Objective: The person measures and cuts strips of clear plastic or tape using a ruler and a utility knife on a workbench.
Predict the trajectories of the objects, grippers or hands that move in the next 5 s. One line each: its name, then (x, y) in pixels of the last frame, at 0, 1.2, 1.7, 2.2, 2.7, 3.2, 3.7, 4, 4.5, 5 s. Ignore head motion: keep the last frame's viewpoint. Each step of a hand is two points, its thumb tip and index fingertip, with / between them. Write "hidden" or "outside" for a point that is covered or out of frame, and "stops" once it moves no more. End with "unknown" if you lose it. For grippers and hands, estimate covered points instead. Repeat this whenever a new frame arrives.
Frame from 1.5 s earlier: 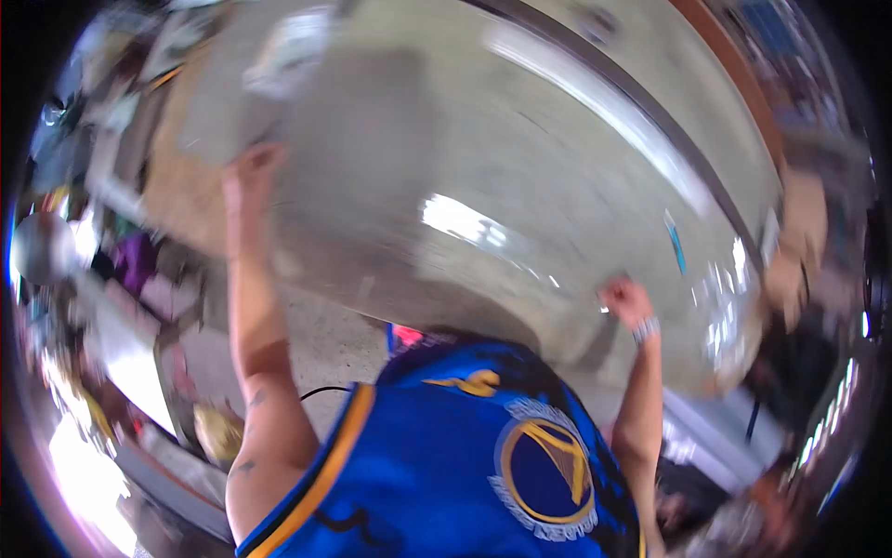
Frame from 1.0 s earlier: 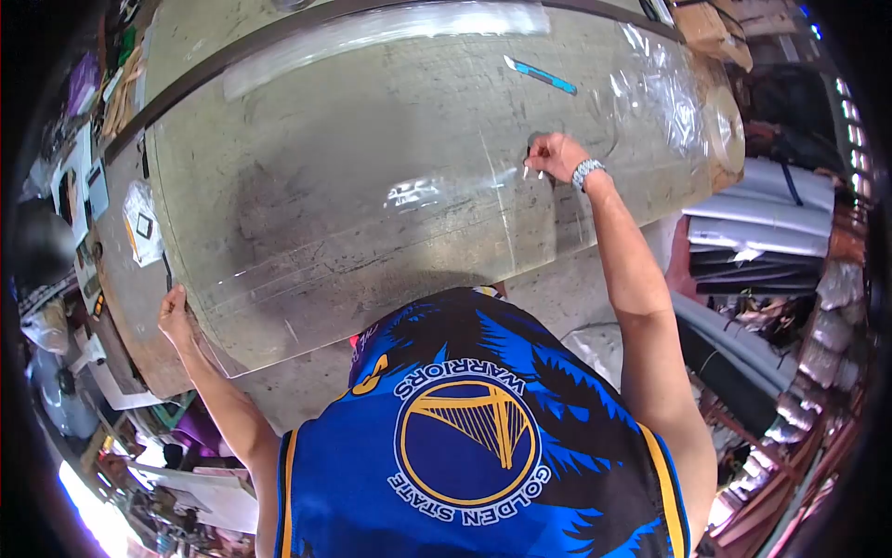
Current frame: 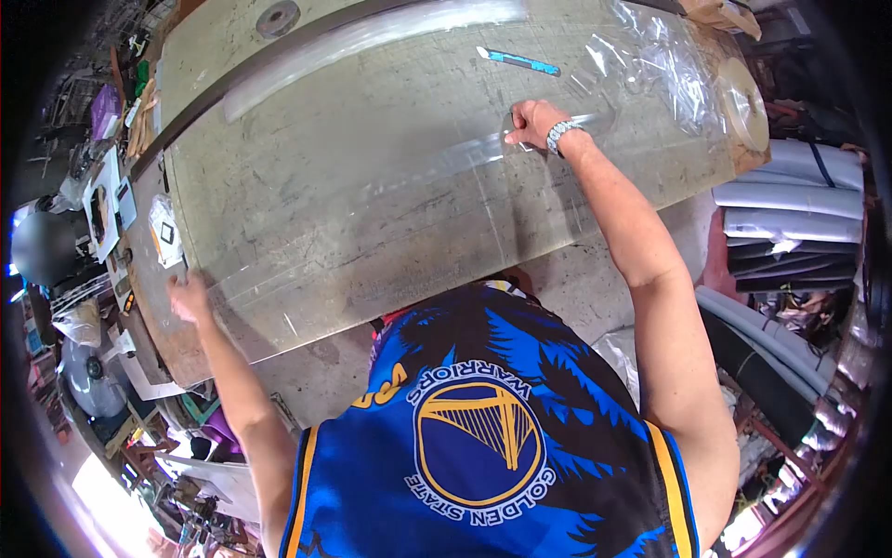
blue utility knife: (520, 61) (528, 62) (560, 191) (533, 204) (499, 172) (498, 168) (516, 208) (595, 187) (583, 156) (586, 162)
clear plastic strip: (360, 195) (394, 185) (340, 201) (321, 207) (311, 215) (311, 220) (318, 219) (330, 226) (365, 244) (350, 216)
left hand: (188, 273)/(174, 279) (456, 159)/(482, 145) (453, 161)/(478, 145) (451, 160)/(480, 145) (451, 159)/(480, 144) (449, 159)/(479, 144) (447, 158)/(480, 144) (454, 164)/(468, 119) (442, 193)/(429, 175) (463, 162)/(449, 158)
right hand: (509, 140)/(524, 127) (547, 75)/(553, 72) (575, 183)/(582, 177) (515, 190)/(511, 200) (483, 161)/(481, 162) (480, 160)/(479, 160) (491, 203)/(497, 208) (591, 171)/(559, 174) (568, 142)/(540, 152) (459, 156)/(468, 152)

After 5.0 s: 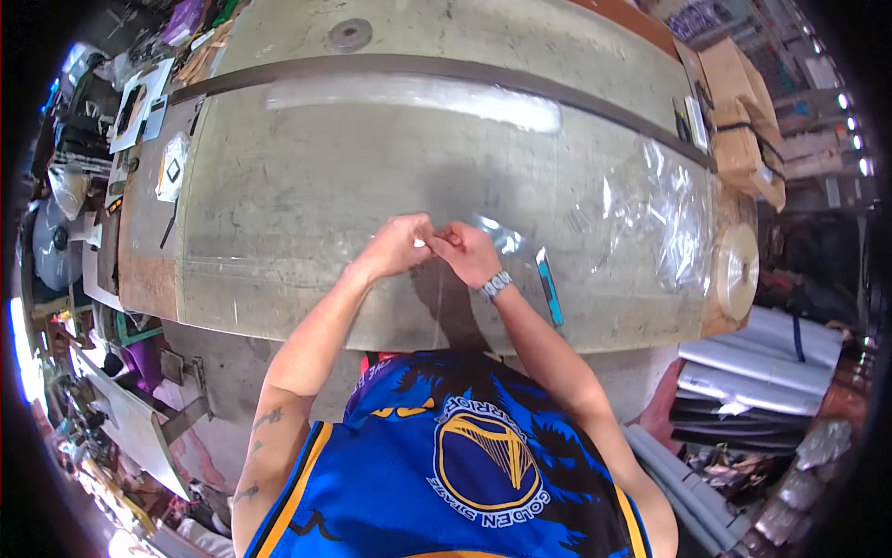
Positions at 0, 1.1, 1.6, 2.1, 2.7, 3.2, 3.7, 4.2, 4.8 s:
clear plastic strip: (321, 251) (415, 100) (410, 112) (410, 110) (417, 112) (419, 110) (418, 106) (418, 106) (405, 100)
left hand: (434, 249)/(424, 240) (299, 100)/(295, 95) (283, 93)/(265, 79) (288, 93)/(256, 84) (282, 88)/(270, 89) (270, 89)/(262, 87) (261, 99)/(256, 91) (267, 90)/(261, 90) (271, 87)/(264, 91)
right hand: (433, 243)/(443, 241) (550, 91)/(550, 99) (566, 125)/(570, 131) (572, 124)/(576, 134) (567, 123)/(577, 126) (565, 123)/(562, 121) (573, 169)/(579, 159) (584, 252)/(590, 247) (560, 118)/(565, 117)

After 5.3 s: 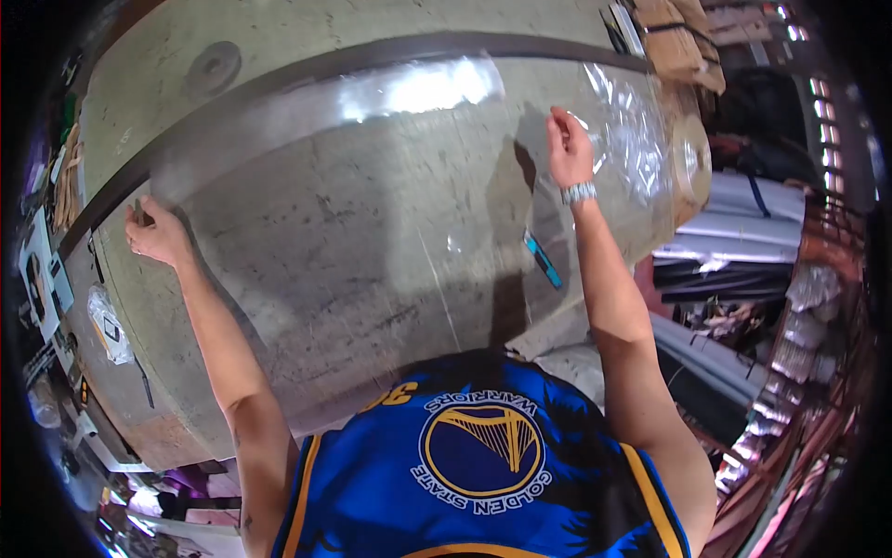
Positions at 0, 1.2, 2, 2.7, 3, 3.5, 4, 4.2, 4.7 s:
blue utility knife: (542, 259) (463, 172) (457, 167) stops
clear plastic strip: hidden (469, 275) (306, 347) (262, 368) (257, 366) (254, 363) (294, 337) (294, 335) (301, 322)
left hand: (146, 196)/(133, 204) (425, 366)/(399, 344) (230, 409)/(203, 391) (182, 400)/(166, 398) (167, 396)/(158, 398) (162, 394)/(160, 393) (161, 384)/(160, 383) stops
right hand: (550, 123)/(553, 113) (518, 193)/(519, 185) (439, 325)/(438, 300) (415, 323)/(411, 292) (411, 326)/(410, 293) (409, 327)/(408, 293) (442, 313)/(450, 282) (444, 309)/(454, 278) (444, 301)/(453, 269)

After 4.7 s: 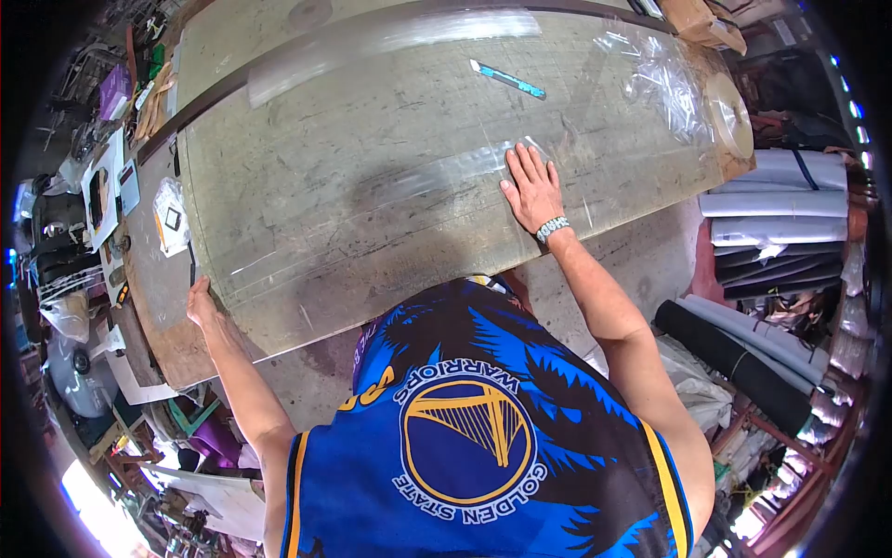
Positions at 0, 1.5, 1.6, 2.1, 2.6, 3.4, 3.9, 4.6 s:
blue utility knife: (509, 80) (509, 80) (509, 80) (533, 84) (555, 91) (557, 179) (522, 169) (520, 177)
clear plastic strip: (365, 202) (415, 185) (414, 183) (412, 189) (408, 185) (354, 193) (349, 207) (342, 211)
left hand: (206, 277)/(202, 276) (485, 157)/(506, 145) (485, 155)/(506, 144) (482, 155)/(504, 145) (484, 156)/(504, 145) (482, 156)/(502, 145) stops
right hand: (504, 183)/(511, 151) (509, 181)/(517, 151) (519, 162)/(528, 134) (557, 100)/(563, 99) (546, 87)/(548, 105) (546, 163)/(538, 170) (517, 159)/(512, 157) (512, 172)/(513, 173)

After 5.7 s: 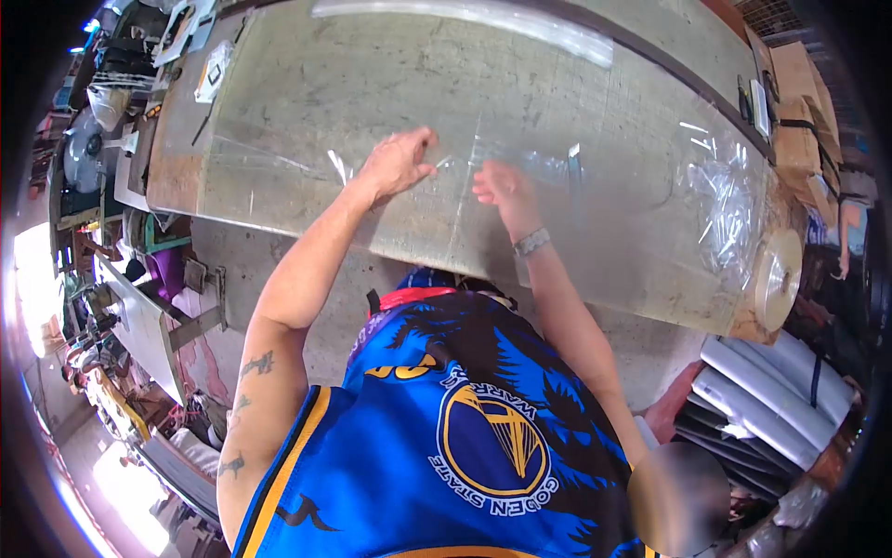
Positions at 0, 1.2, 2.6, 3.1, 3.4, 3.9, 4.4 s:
blue utility knife: (574, 170) (574, 170) (574, 170) (574, 170) (574, 170) (572, 186) (578, 111)
clear plastic strip: (332, 167) (454, 3) (467, 13) (470, 13) (472, 11) hidden hidden
clear plastic strip: hidden hidden hidden hidden (481, 145) (521, 163) (473, 174)
left hand: (430, 172)/(427, 149) outside outside outside (327, 27)/(323, 26) (489, 156)/(482, 126) (409, 184)/(384, 164)
right hand: (488, 170)/(482, 164) (618, 31)/(622, 42) (617, 48)/(623, 51) (629, 60)/(628, 56) (621, 144)/(625, 143) (577, 212)/(587, 211) (595, 135)/(597, 130)

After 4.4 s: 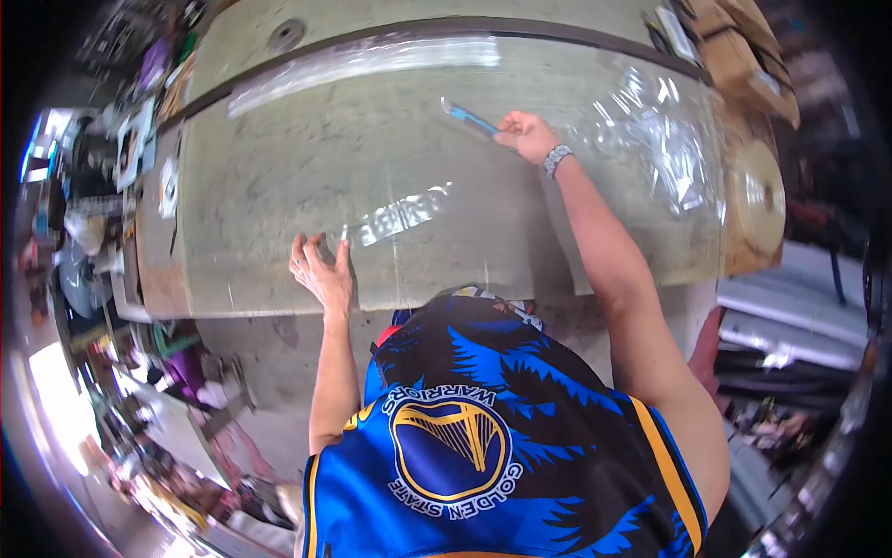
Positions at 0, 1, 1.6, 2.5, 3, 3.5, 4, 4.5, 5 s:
clear plastic strip: (397, 216) (302, 227) (246, 235) (295, 223) (295, 216) (256, 228) (256, 228) (299, 216) (336, 218)
left hand: (344, 245)/(317, 235) (217, 248)/(211, 240) (185, 249)/(177, 250) (188, 245)/(183, 247) (185, 247)/(181, 249) (184, 250)/(179, 251) (183, 249)/(179, 250) (182, 248)/(178, 250) (379, 204)/(401, 193)
right hand: (496, 137)/(498, 131) (407, 250)/(416, 216) (336, 254)/(341, 219) (380, 242)/(397, 211) (384, 236)/(400, 205) (380, 233)/(389, 201) (388, 235)/(397, 203) stops

